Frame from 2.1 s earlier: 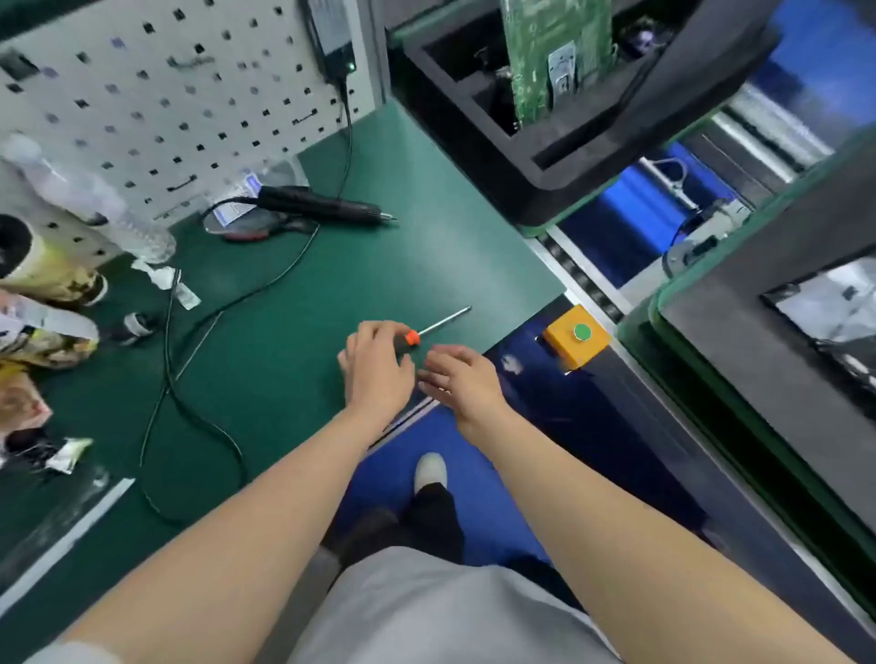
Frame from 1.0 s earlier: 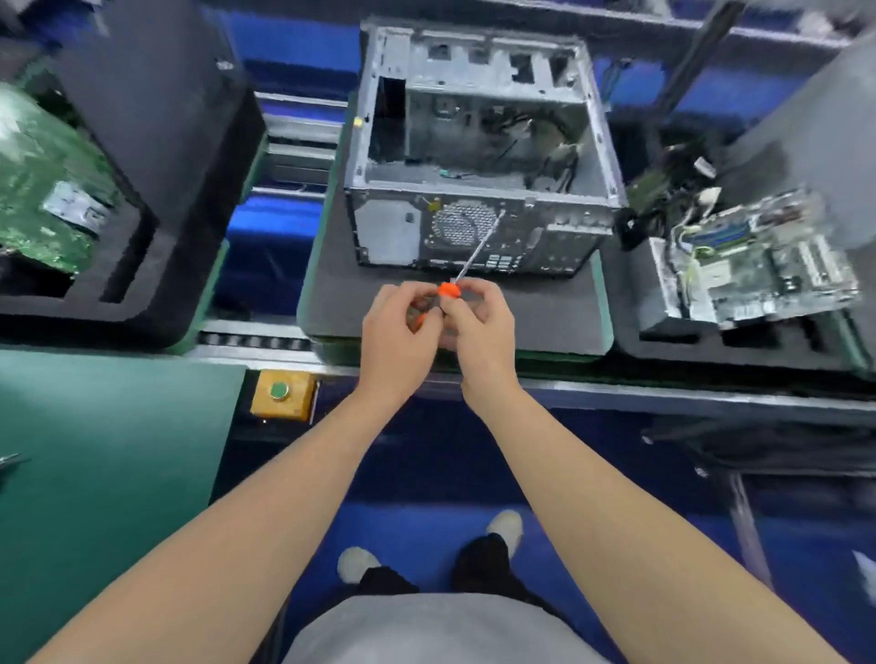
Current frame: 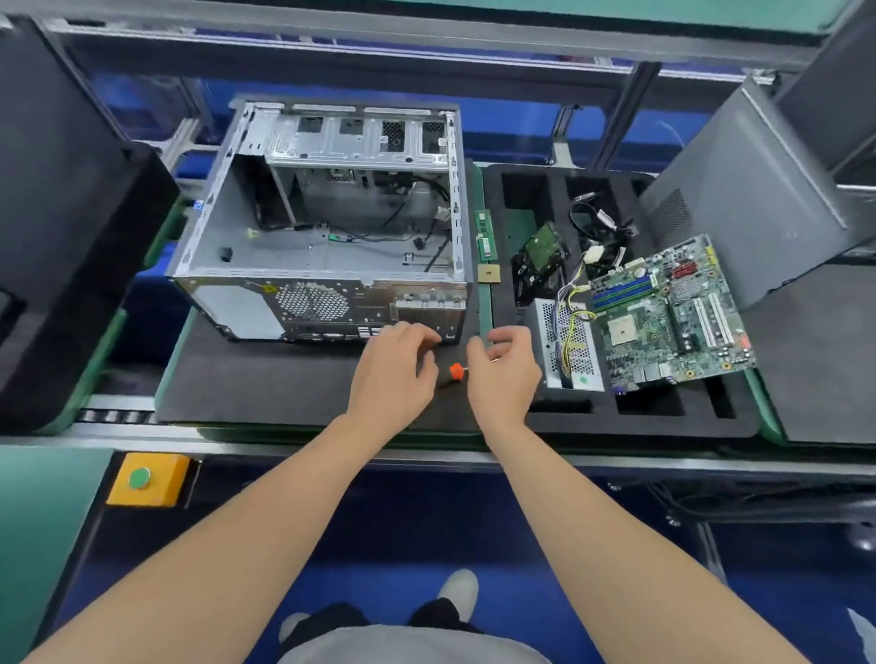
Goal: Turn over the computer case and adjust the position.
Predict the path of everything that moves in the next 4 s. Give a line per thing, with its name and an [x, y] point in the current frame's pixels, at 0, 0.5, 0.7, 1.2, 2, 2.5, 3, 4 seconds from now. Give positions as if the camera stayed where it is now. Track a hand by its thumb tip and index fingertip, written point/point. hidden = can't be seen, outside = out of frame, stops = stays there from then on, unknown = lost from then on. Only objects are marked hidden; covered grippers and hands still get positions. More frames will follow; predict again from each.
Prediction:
open metal computer case: [333, 222] [342, 214] [339, 209] [321, 183] [319, 72] [335, 64] [342, 62] [350, 97]
left hand: [427, 355]/[436, 341] [321, 246]/[317, 261] [320, 259]/[296, 282] [298, 178]/[279, 207] outside outside outside outside
right hand: [478, 340]/[490, 339] [324, 282]/[335, 264] [320, 285]/[343, 281] [295, 194]/[333, 207] outside outside outside outside/[445, 2]

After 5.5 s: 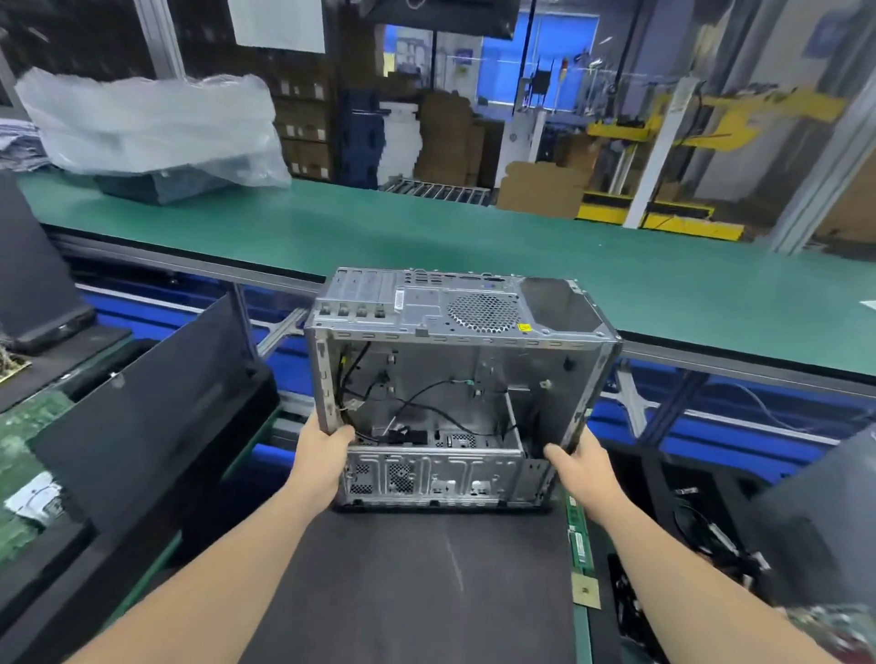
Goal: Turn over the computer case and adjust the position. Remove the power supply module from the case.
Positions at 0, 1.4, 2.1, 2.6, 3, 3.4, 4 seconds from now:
open metal computer case: [454, 390] [462, 343] [470, 350] stops
gray power supply module with wires: outside outside outside outside outside outside [517, 577]
left hand: [347, 435]/[349, 419] [386, 377]/[369, 373] [694, 657]/[687, 623] outside/[686, 646] outside/[681, 648] outside/[653, 605] [497, 519]/[481, 506]
right hand: [547, 449]/[549, 440] [540, 416]/[548, 418] [689, 598]/[703, 606] outside outside outside [553, 561]/[533, 562]

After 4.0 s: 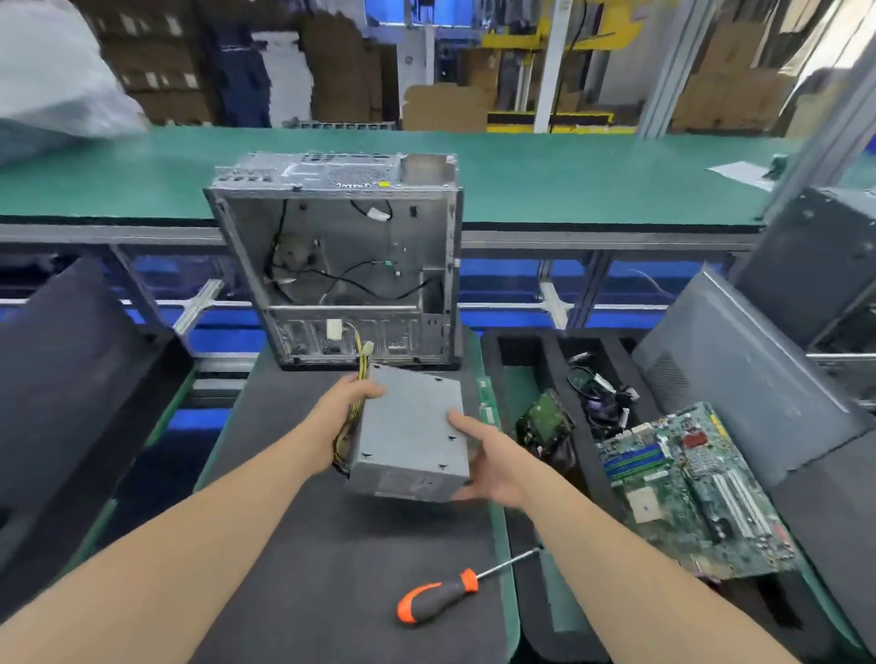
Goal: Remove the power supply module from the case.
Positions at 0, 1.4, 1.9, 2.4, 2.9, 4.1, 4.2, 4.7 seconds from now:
gray power supply module with wires: [408, 434] [319, 461] [321, 469] [322, 474] [307, 482] [281, 416] [285, 426] [294, 440]
left hand: [387, 394]/[381, 394] [285, 437]/[279, 442] [334, 445]/[307, 399] [326, 514]/[351, 423] [268, 525]/[318, 428] [245, 375]/[276, 408] [246, 379]/[283, 427] [270, 393]/[288, 465]
right hand: [444, 418]/[436, 429] [343, 436]/[358, 419] [349, 506]/[368, 438] [365, 501]/[374, 447] [353, 481]/[364, 448] [338, 384]/[336, 400] [345, 374]/[342, 408] [312, 442]/[344, 448]

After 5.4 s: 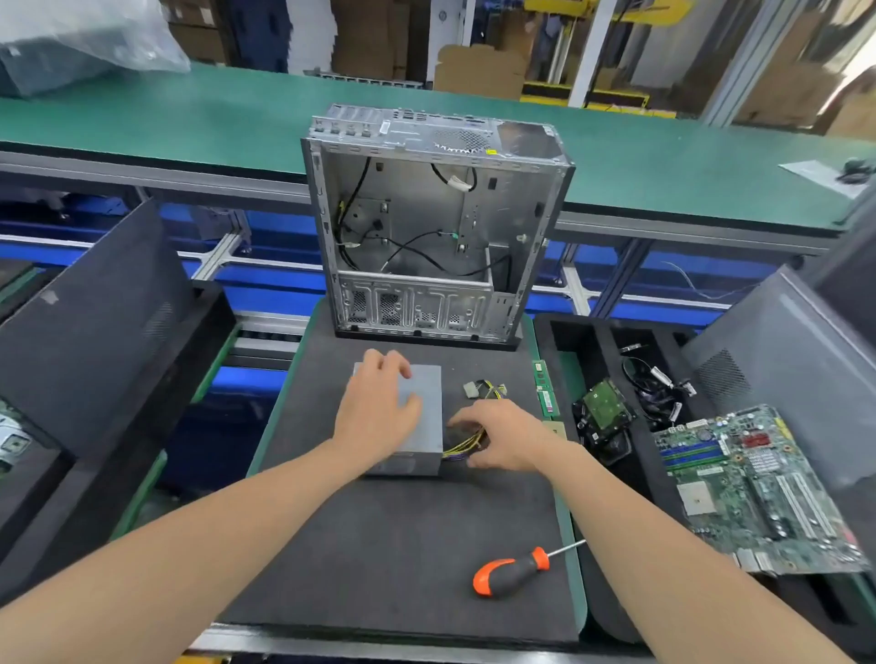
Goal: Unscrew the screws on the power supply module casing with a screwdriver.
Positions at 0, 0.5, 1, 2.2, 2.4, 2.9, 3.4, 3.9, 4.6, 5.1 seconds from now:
orange and gray handled screwdriver: [532, 561] [535, 563] [501, 471] [393, 289] [387, 298] [396, 319] [395, 324] stops
gray power supply module with wires: [408, 419] [405, 428] [405, 428] [398, 417] [412, 430] [427, 444] stops
left hand: [411, 397]/[404, 380] [535, 583]/[513, 539] [507, 496]/[496, 466] [363, 401]/[366, 368] [376, 414]/[379, 380] [386, 390]/[393, 383] [379, 399]/[392, 382] [373, 411]/[392, 384] [373, 408]/[392, 385] [361, 415]/[382, 390]
right hand: [472, 462]/[453, 427] [531, 565]/[522, 521] [511, 496]/[518, 472] [374, 298]/[381, 278] [366, 296]/[383, 287] [374, 317]/[389, 299] [370, 323]/[390, 307] [374, 322]/[391, 306] [373, 324]/[389, 306] [369, 328]/[386, 310]

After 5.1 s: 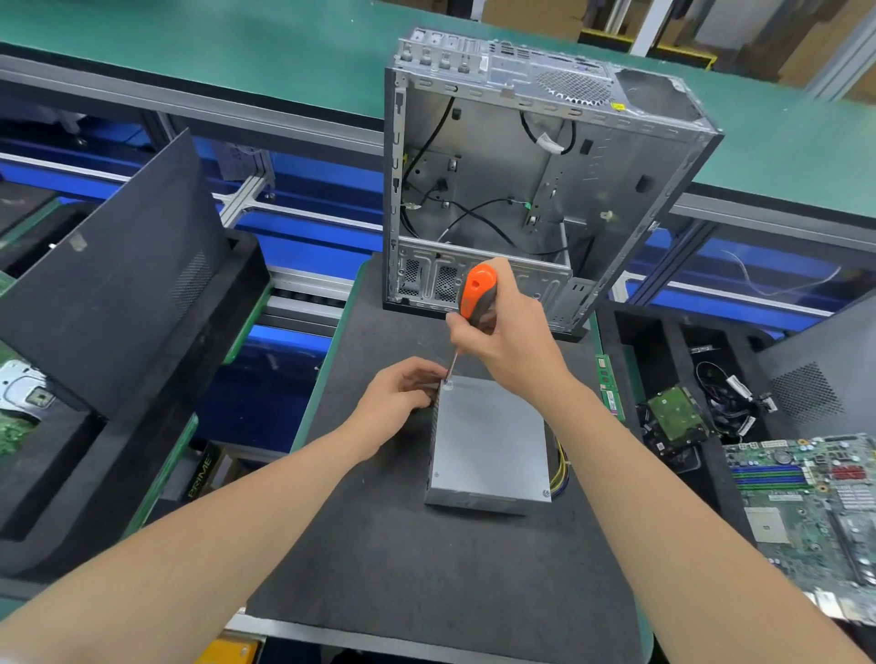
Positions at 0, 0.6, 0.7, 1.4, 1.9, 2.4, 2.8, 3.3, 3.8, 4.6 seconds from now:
orange and gray handled screwdriver: [471, 314] [473, 312] [476, 311] [479, 314] [478, 316] [479, 314] [483, 313] [488, 313] [491, 310] [480, 313]
left hand: [418, 406]/[444, 380] [416, 408]/[441, 382] [416, 406]/[441, 382] [417, 408]/[443, 382] [418, 407]/[442, 381] [418, 407]/[444, 381] [419, 405]/[442, 374] [446, 386]/[445, 376] [443, 389]/[446, 377] [433, 402]/[448, 378]
right hand: [448, 315]/[473, 296] [452, 313]/[475, 294] [453, 313]/[477, 293] [457, 312]/[483, 294] [454, 314]/[479, 296] [457, 313]/[481, 297] [458, 313]/[485, 298] [468, 312]/[495, 299] [469, 307]/[496, 294] [459, 313]/[485, 301]

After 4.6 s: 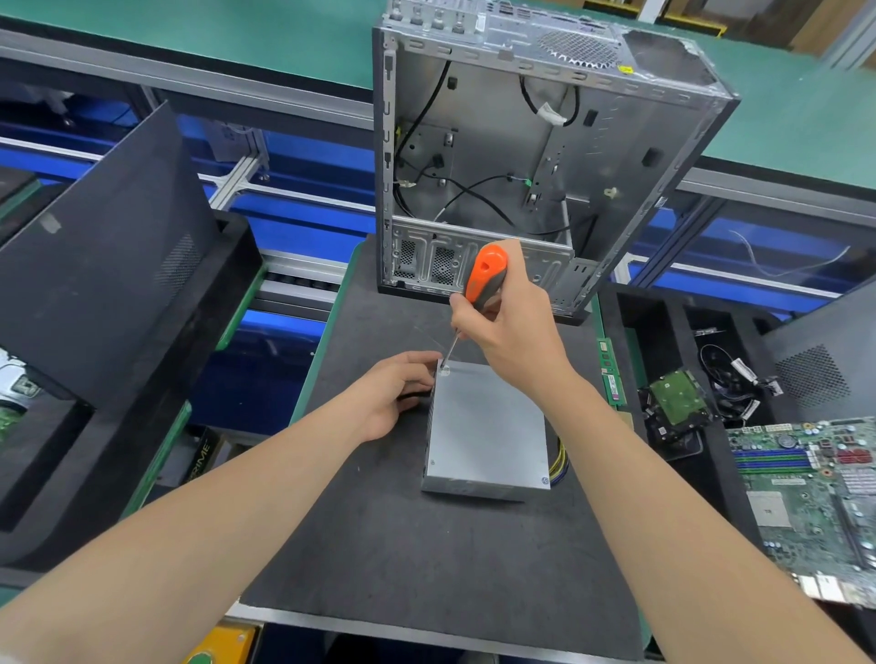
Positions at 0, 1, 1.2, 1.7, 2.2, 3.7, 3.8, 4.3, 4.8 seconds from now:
orange and gray handled screwdriver: [476, 296] [487, 288] [489, 290] [523, 291] [562, 296] [552, 308] [552, 308] [550, 306] [543, 307]
gray power supply module with wires: [486, 430] [487, 428] [488, 428] [487, 429] [486, 431] [475, 448] stops
left hand: [429, 388]/[445, 363] [438, 373]/[443, 362] [438, 372]/[442, 363] [434, 378]/[442, 364] [437, 369]/[441, 374] [474, 384]/[505, 368] [474, 384]/[504, 368] [475, 382]/[505, 368] [481, 381]/[509, 369]
right hand: [455, 296]/[482, 282] [466, 287]/[495, 276] [469, 288]/[496, 278] [498, 286]/[527, 277] [535, 288]/[567, 282] [530, 297]/[560, 292] [529, 298]/[559, 292] [525, 297]/[557, 291] [518, 313]/[554, 298]

